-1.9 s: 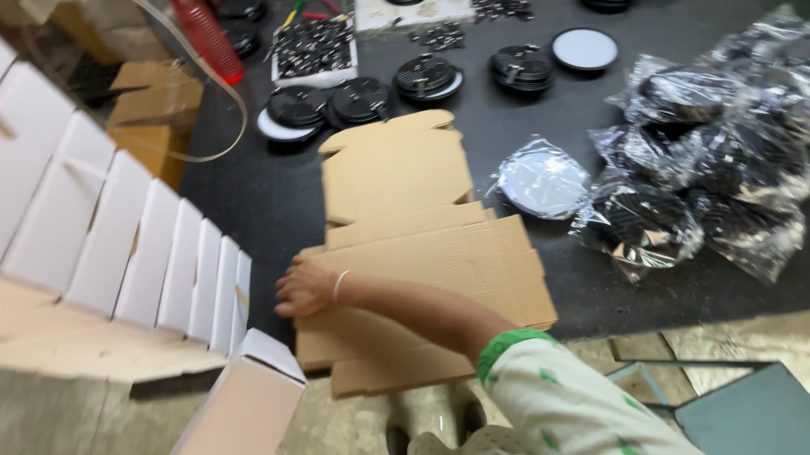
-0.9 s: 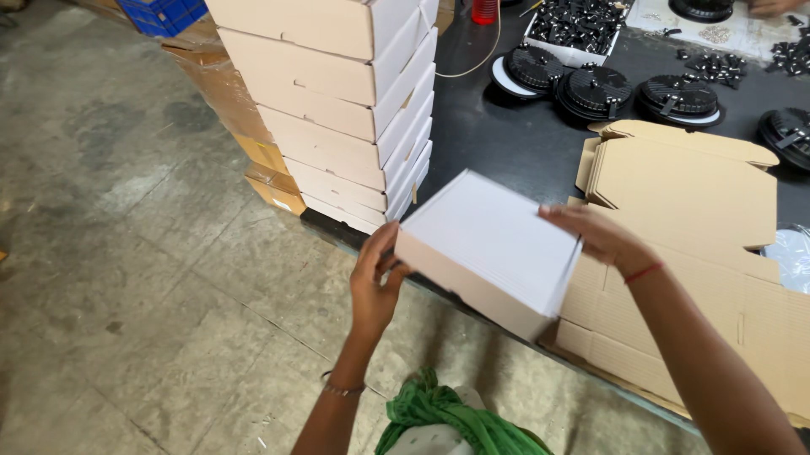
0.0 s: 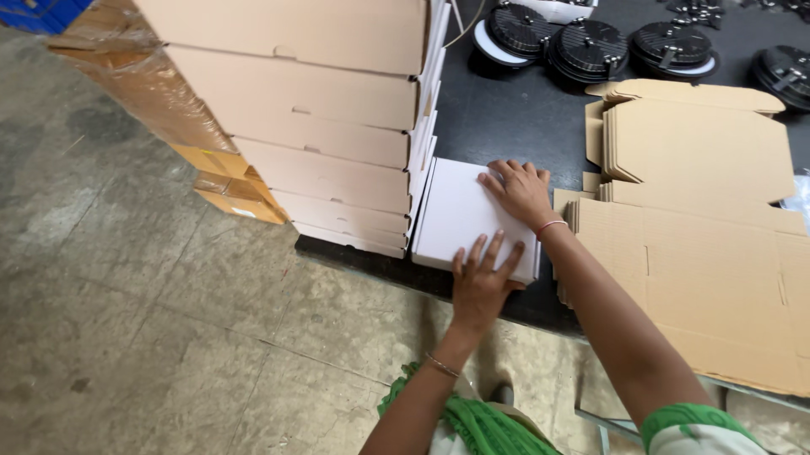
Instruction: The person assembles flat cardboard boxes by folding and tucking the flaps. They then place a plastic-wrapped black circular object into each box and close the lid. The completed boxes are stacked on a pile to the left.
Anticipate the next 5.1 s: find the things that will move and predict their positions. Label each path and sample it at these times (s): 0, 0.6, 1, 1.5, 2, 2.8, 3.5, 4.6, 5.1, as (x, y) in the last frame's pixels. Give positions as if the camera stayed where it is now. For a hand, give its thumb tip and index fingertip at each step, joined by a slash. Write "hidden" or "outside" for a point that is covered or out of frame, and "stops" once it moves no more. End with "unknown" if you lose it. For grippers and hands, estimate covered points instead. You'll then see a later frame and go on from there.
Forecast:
white and brown folding cardboard box: (702, 259) (702, 259) (696, 283) (731, 286) (695, 273) (644, 274) (654, 275) (711, 287) (738, 301)
left hand: (523, 285)/(521, 245) (500, 278)/(490, 238) (560, 287)/(531, 258) (554, 292)/(544, 269) (651, 320)/(641, 266) (600, 192)/(582, 208) (640, 222)/(628, 195) (623, 369)/(634, 340) (626, 325)/(628, 287)
right hand: (482, 178)/(492, 170) (478, 199)/(496, 170) (799, 340)/outside outside (680, 331)/(733, 295) (725, 242)/(718, 234) (696, 242)/(706, 222) (689, 402)/(705, 385) (690, 366)/(673, 344)

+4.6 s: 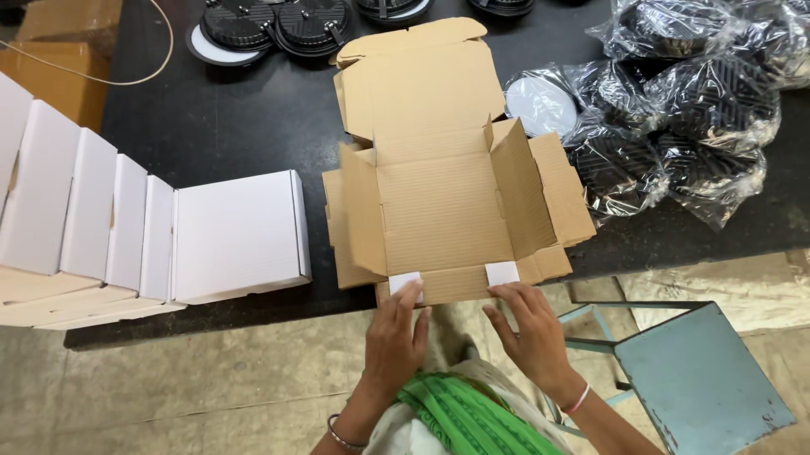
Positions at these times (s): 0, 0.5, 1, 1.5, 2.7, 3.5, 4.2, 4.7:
left hand: (424, 313)/(419, 283) (368, 286)/(349, 253) (349, 126)/(388, 134) (366, 157)/(362, 156) (375, 210)/(364, 197) (500, 226)/(462, 140) (497, 198)/(500, 157) (501, 172)/(505, 175)
right hand: (489, 312)/(494, 292) (481, 280)/(461, 268) (486, 270)/(472, 260) (478, 282)/(441, 263) (437, 278)/(425, 260) (590, 162)/(579, 156) (494, 195)/(493, 180) (503, 197)/(507, 193)

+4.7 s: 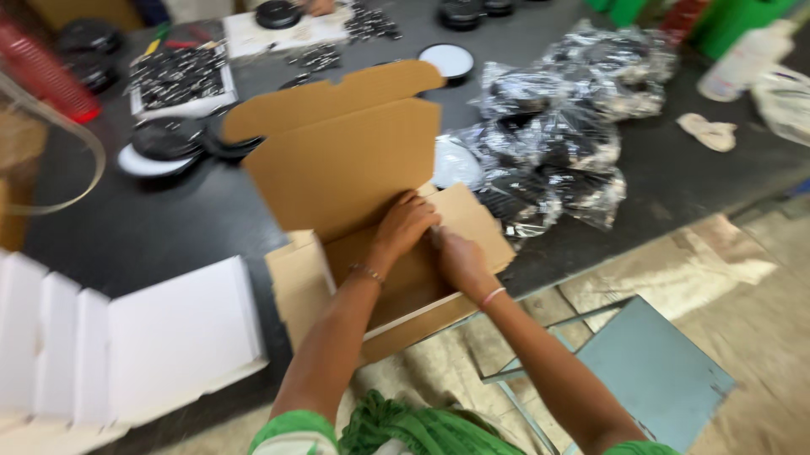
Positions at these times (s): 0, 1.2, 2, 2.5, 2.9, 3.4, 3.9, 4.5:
white and brown folding cardboard box: (386, 268) (391, 257) (391, 257) (391, 257) (383, 240) (390, 269) (394, 251) (366, 196)
plastic-wrapped round black light: (454, 164) (445, 163) (517, 137) (384, 264) (384, 264) hidden hidden hidden
left hand: (431, 222)/(436, 224) (303, 447)/(290, 441) (294, 405)/(290, 393) (301, 222)/(250, 207) (299, 179)/(271, 172) (344, 312)/(341, 278) (351, 309)/(310, 271) (286, 176)/(282, 176)
right hand: (439, 244)/(442, 240) (432, 191)/(430, 173) (551, 108)/(537, 110) (452, 193)/(457, 176) (408, 142)/(420, 127) (467, 258)/(443, 238) (466, 249)/(452, 215) (432, 135)/(426, 129)

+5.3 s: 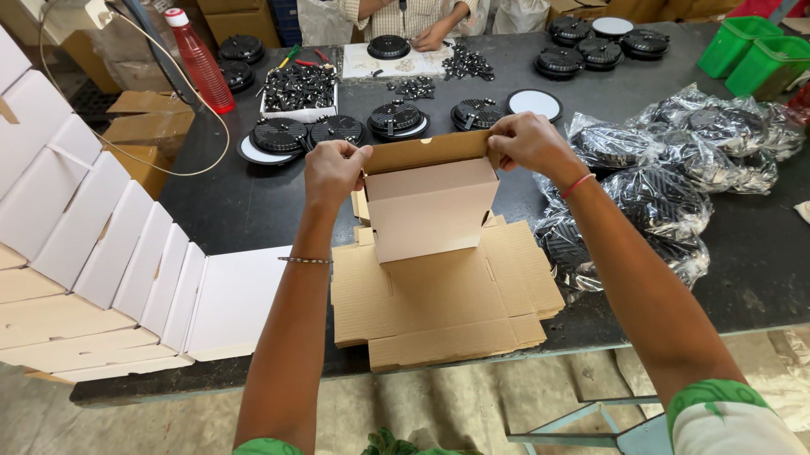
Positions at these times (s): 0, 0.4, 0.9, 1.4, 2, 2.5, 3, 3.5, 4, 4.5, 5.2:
white and brown folding cardboard box: (430, 205) (430, 206) (432, 205) (432, 202) (435, 212) (326, 245) (247, 286) stops
left hand: (369, 147)/(363, 160) (372, 154)/(368, 160) (372, 160)/(368, 163) (388, 216)/(362, 168) (404, 215)/(371, 191) (223, 354)/(205, 326) (242, 338)/(190, 338) (303, 353)/(291, 341) (351, 344)/(323, 331) (386, 324)/(371, 305) (373, 252)/(376, 260)
right hand: (493, 139)/(491, 140) (495, 155)/(494, 147) (501, 158)/(496, 149) (497, 201)/(496, 148) (533, 176)/(517, 178) (386, 233)/(378, 233) (298, 276)/(326, 239) (391, 282)/(404, 256) (559, 300)/(565, 290) (531, 296)/(536, 261) (504, 241)/(492, 241)

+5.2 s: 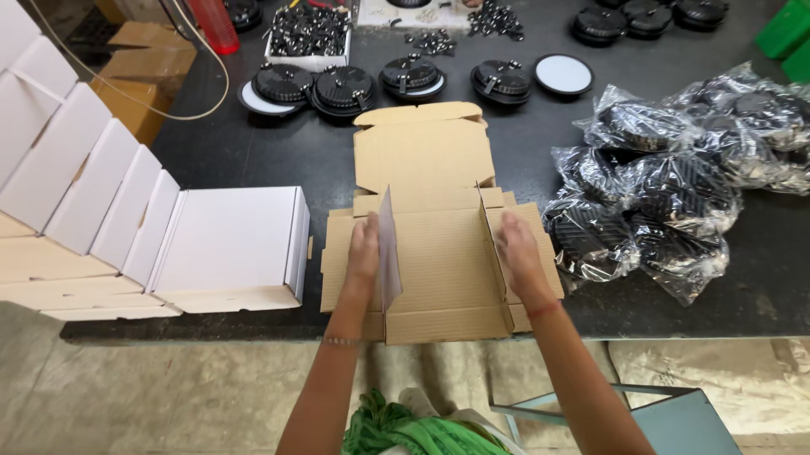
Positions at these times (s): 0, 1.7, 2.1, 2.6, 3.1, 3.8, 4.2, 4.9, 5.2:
white and brown folding cardboard box: (437, 259) (441, 220) (442, 258) (437, 260) (443, 257) (442, 262) (449, 255) stops
left hand: (372, 217)/(376, 225) (409, 274)/(415, 253) (391, 327)/(394, 297) (344, 199)/(367, 195) (384, 176)/(395, 190) (384, 217)/(374, 203) (407, 234)/(378, 219) (382, 256)/(369, 224) (415, 257)/(391, 217)
right hand: (510, 218)/(497, 217) (452, 343)/(453, 331) (446, 344)/(436, 321) (473, 312)/(457, 303) (464, 315)/(451, 306) (458, 322)/(426, 302) (438, 327)/(442, 302) (433, 317)/(440, 303) (525, 268)/(518, 256)

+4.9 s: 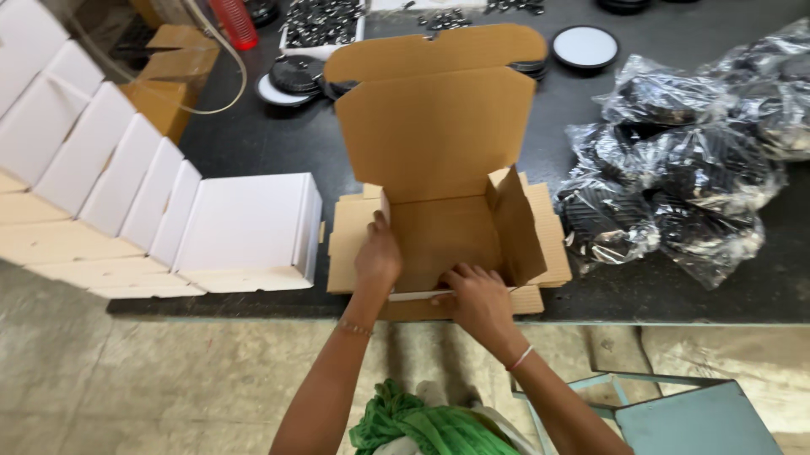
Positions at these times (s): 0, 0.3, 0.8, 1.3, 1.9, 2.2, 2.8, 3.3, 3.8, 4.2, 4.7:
white and brown folding cardboard box: (445, 238) (443, 240) (442, 237) (436, 240) (443, 248) (447, 248) (447, 234) (447, 234) (443, 221) (443, 238) (441, 233)
plastic-wrapped round black light: (607, 220) (607, 220) (607, 220) (607, 220) (607, 220) (602, 219) (654, 221) (440, 233) (444, 240) hidden hidden
left hand: (388, 242)/(375, 211) (420, 243)/(395, 204) (513, 267)/(501, 204) (469, 234)/(468, 191) (495, 214)/(499, 215) (486, 218)/(510, 208) (392, 203)/(390, 179) (357, 190)/(337, 170) (383, 129)/(361, 118) (384, 248)/(394, 233) (412, 296)/(398, 248)
right hand: (433, 301)/(440, 287) (523, 252)/(517, 239) (523, 224)/(507, 219) (487, 247)/(510, 228) (494, 239)/(505, 236) (602, 261)/(616, 223) (656, 246)/(661, 213) (453, 274)/(455, 236) (507, 124)/(520, 106) (531, 236)/(513, 221) (517, 287)/(510, 236)

